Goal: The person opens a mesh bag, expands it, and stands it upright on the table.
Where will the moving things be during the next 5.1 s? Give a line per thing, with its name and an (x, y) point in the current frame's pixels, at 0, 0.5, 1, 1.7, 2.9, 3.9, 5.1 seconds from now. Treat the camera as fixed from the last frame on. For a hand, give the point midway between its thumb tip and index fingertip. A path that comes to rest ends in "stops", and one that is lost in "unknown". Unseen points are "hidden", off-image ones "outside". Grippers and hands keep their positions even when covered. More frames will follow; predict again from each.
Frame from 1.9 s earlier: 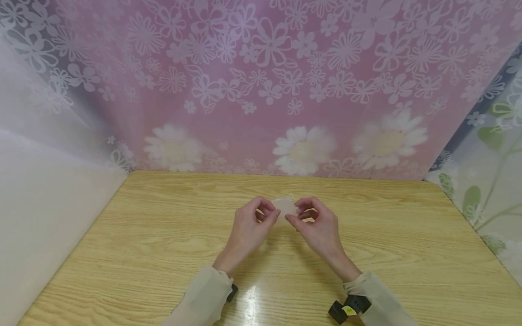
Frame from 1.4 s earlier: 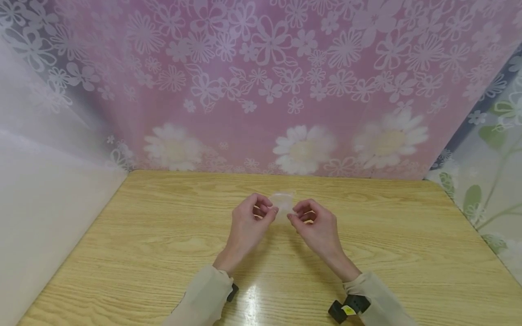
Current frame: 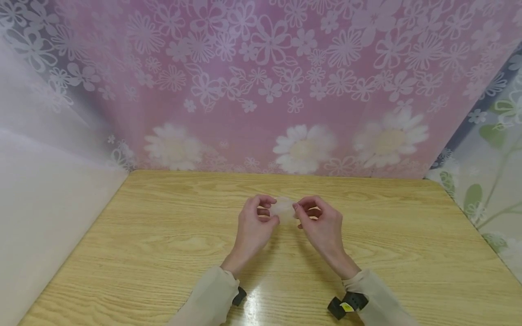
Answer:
right hand: (299, 205) (297, 208) (298, 207) (302, 205) (297, 206) (305, 205) (309, 210)

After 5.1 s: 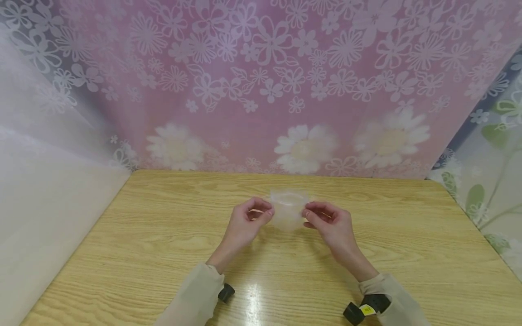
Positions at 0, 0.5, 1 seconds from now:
small white mesh drawstring bag: (288, 210) (288, 221) (286, 227)
left hand: (279, 210) (280, 223) (278, 228)
right hand: (310, 210) (309, 221) (306, 226)

